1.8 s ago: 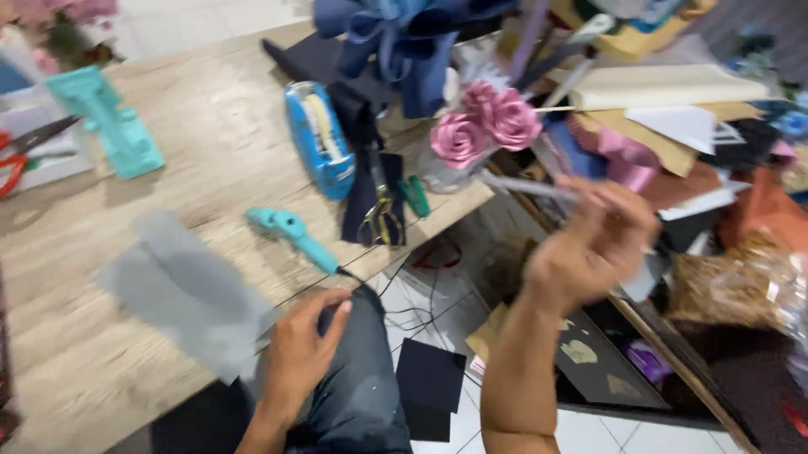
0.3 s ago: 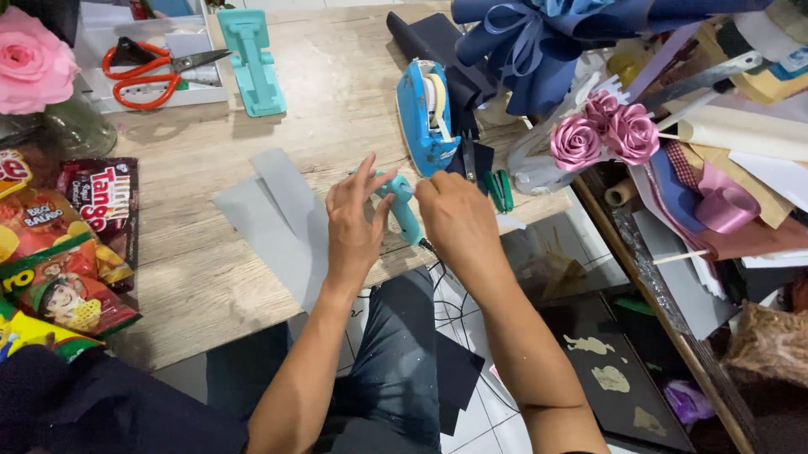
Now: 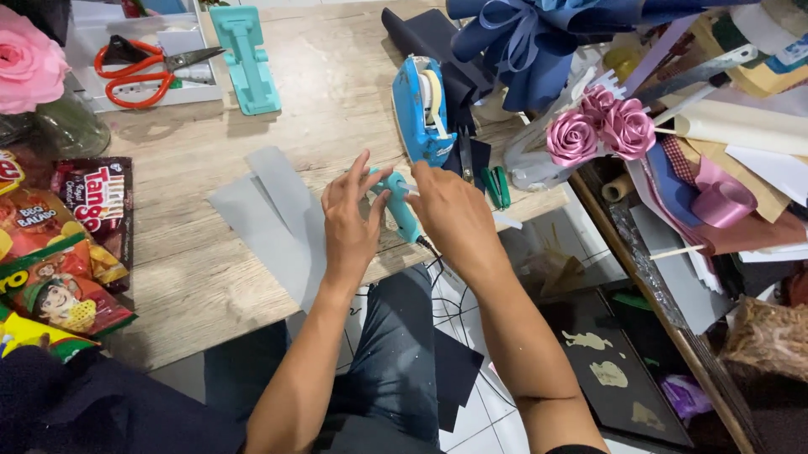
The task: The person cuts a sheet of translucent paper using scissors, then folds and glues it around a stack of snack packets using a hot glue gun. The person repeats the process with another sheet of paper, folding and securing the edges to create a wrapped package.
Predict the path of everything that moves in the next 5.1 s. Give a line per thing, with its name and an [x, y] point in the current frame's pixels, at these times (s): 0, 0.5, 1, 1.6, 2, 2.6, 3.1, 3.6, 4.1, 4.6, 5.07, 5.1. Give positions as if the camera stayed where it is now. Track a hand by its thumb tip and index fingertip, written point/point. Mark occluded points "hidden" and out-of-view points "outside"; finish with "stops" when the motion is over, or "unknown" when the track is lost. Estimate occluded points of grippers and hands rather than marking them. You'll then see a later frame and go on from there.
long translucent glue stick: [502, 219] [495, 231] [493, 202] [460, 199] stops
folded translucent grey paper sheet: [271, 224] [271, 224] [271, 224] [271, 224] [273, 230] [278, 244] [281, 251] [266, 264] [268, 264] [316, 251] [315, 213] [315, 213]
snack packet bouquet with navy and grey wrap: [53, 267] [53, 267] [53, 267] [53, 267] [53, 267] outside [102, 339] [143, 314] [88, 349] [83, 318] [168, 280] [178, 273]
left hand: [387, 194]/[366, 152] [388, 198]/[375, 157] [385, 200]/[378, 159] [356, 326]/[328, 286] outside [114, 396]/[56, 428] outside outside outside outside [292, 417]/[280, 377] [296, 410]/[287, 369]
right hand: [413, 200]/[417, 184] [407, 191]/[420, 198] [422, 182]/[422, 194] [345, 258]/[353, 239] [310, 258]/[321, 250] [313, 277]/[324, 272] [304, 287]/[312, 267] [249, 329]/[262, 297] [261, 323]/[269, 291] [314, 295]/[322, 252] [332, 300]/[339, 252] [334, 296]/[340, 252]

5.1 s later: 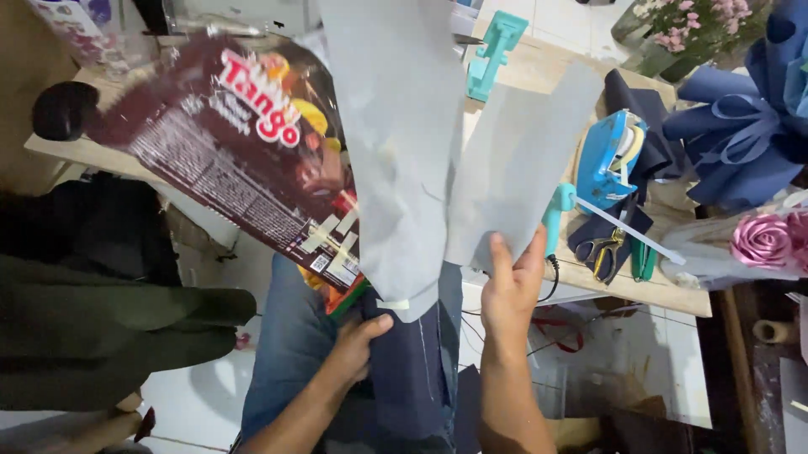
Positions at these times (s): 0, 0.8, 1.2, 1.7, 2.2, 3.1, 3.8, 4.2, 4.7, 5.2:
folded translucent grey paper sheet: [518, 170] [316, 148] [297, 153] [278, 143] [275, 145] [266, 168] [253, 157] stops
snack packet bouquet with navy and grey wrap: [347, 183] [394, 203] [360, 183] stops
left hand: [389, 320]/[389, 293] [391, 317]/[384, 343] [337, 239]/[343, 210] [316, 202]/[300, 169] [347, 223]/[341, 180] [284, 110]/[281, 85] [259, 64]/[185, 57] [256, 60]/[229, 74] [251, 52]/[235, 62] [251, 59]/[225, 69]
right hand: [500, 236]/[518, 209] [397, 235]/[371, 180] [372, 236]/[357, 184] [382, 254]/[389, 217] [386, 263]/[393, 241] [358, 244]/[349, 218] [335, 251]/[327, 219] [329, 250]/[320, 217] [323, 252]/[310, 221] [318, 263]/[303, 234]

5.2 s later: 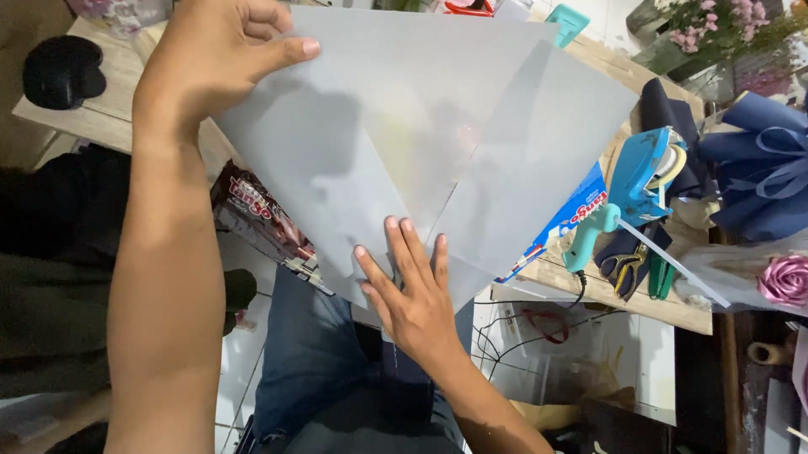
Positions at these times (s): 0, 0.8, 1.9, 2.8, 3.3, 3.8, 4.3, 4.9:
long translucent glue stick: [673, 262] [673, 262] [673, 262] [673, 262] [673, 262] [673, 262] [673, 262] [653, 271]
folded translucent grey paper sheet: [309, 170] [304, 177] [307, 173] [317, 172] [295, 147] [307, 161] [289, 164] [302, 127]
left hand: [313, 45]/[282, 55] [309, 41]/[290, 56] [287, 45]/[271, 20] [307, 50]/[297, 50] [350, 203]/[345, 209] [362, 237]/[369, 225] [372, 232]/[357, 224] [367, 235]/[354, 204]
right hand: [366, 278]/[358, 250] [362, 287]/[354, 257] [358, 289]/[351, 255] [364, 293]/[349, 257] [363, 290]/[351, 257] [397, 249]/[413, 227] [389, 266]/[388, 254] [568, 234]/[574, 252]

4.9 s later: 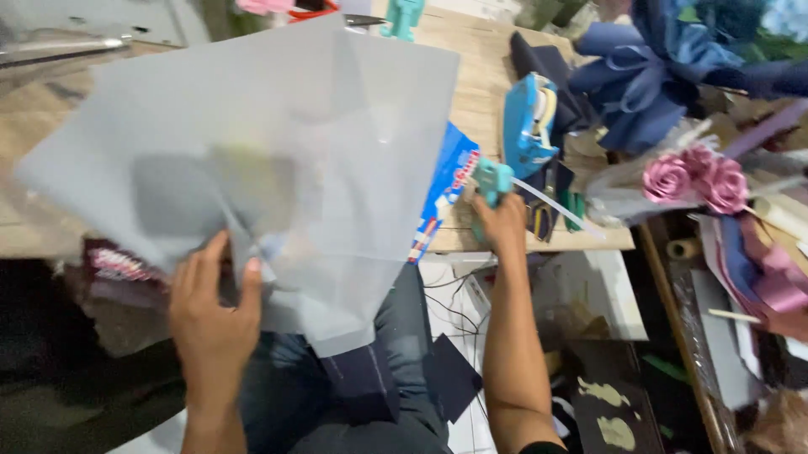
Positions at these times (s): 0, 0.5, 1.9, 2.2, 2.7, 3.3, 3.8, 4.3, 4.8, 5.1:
teal hot glue gun: [490, 180] [338, 179] [386, 237] [419, 234] [412, 244] [389, 262] [380, 274] [268, 292] [323, 290] [394, 295]
long translucent glue stick: [557, 208] [508, 210] [546, 261] [571, 271] [550, 276] [515, 286] [508, 315] [398, 368] [436, 371] [521, 351]
folded translucent grey paper sheet: [133, 177] [126, 206] [136, 210] [131, 193] [141, 201] [150, 215] [129, 218] [123, 203] [122, 202] [130, 212]
left hand: [251, 262]/[227, 236] [241, 272]/[206, 223] [219, 262]/[226, 219] [250, 252]/[216, 197] [318, 310]/[278, 244] [211, 317]/[218, 294] [192, 290]/[195, 277] [179, 275]/[183, 264] [182, 276]/[184, 267] [183, 295]/[209, 280]
right hand: [476, 197]/[489, 212] [303, 216]/[322, 196] [379, 256]/[397, 266] [409, 247]/[400, 219] [405, 259]/[402, 259] [387, 278]/[377, 264] [377, 296]/[372, 285] [271, 299]/[304, 305] [325, 301]/[353, 305] [384, 313]/[388, 301]

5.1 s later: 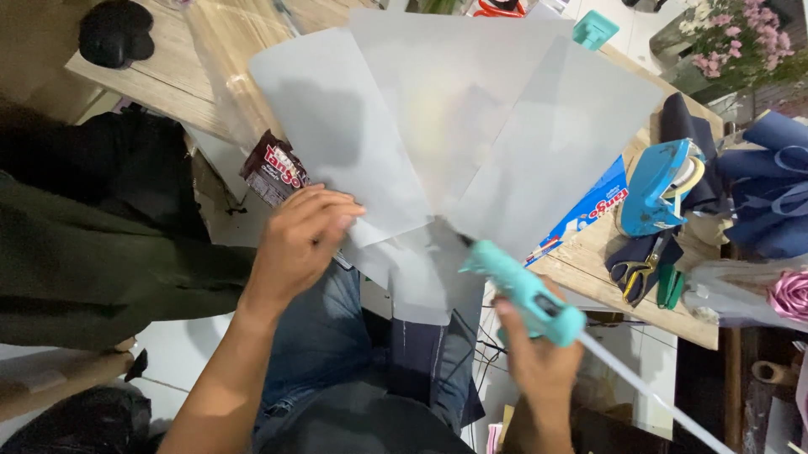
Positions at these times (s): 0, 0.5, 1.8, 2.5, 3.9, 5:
teal hot glue gun: [524, 293] [545, 285] [410, 201] [388, 191] [524, 233] [630, 231]
long translucent glue stick: [650, 395] [659, 389] [555, 287] [533, 290] [604, 344] [666, 270]
folded translucent grey paper sheet: [338, 129] [335, 133] [325, 137] [314, 134] [353, 167] [364, 148]
left hand: [348, 215]/[364, 212] [401, 280]/[410, 229] [297, 136]/[302, 139] [285, 127]/[293, 133] [306, 94]/[304, 87] [330, 168]/[332, 154]
right hand: [498, 305]/[503, 296] [521, 294]/[518, 288] [394, 222]/[408, 224] [382, 212]/[409, 215] [499, 248]/[532, 242] [582, 281]/[571, 294]

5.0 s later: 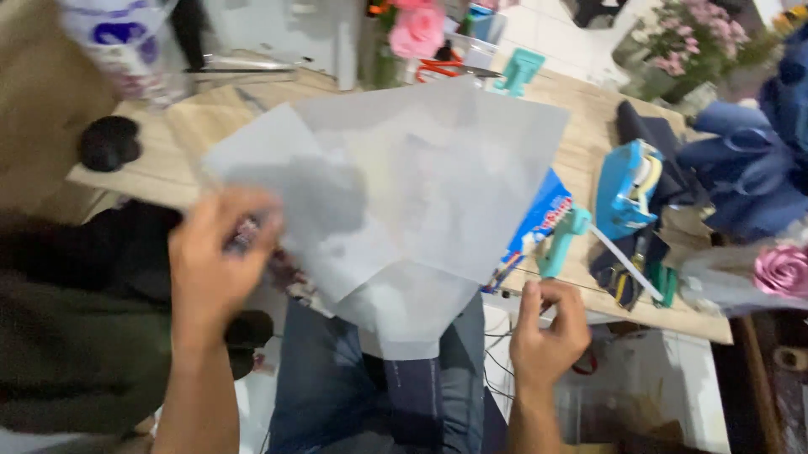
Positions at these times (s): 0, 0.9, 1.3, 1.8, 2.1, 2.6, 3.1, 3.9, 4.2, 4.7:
folded translucent grey paper sheet: [303, 195] [313, 188] [312, 185] [318, 186] [317, 186] [320, 193] [305, 195] [300, 199] [305, 199] [288, 190]
left hand: [274, 218]/[274, 205] [280, 109]/[281, 104] [278, 107]/[281, 100] [292, 107]/[289, 98] [290, 109]/[289, 90] [296, 108]/[299, 93] [291, 112]/[292, 93] [292, 102]/[284, 77] [299, 103]/[287, 72] [355, 253]/[357, 216]
right hand: [537, 283]/[531, 298] [316, 75]/[319, 79] [318, 77]/[321, 82] [315, 71]/[318, 76] [317, 74]/[318, 78] [308, 182]/[297, 143] [306, 203]/[311, 162] [371, 259]/[371, 263] [369, 256]/[373, 262] [374, 248]/[362, 239]

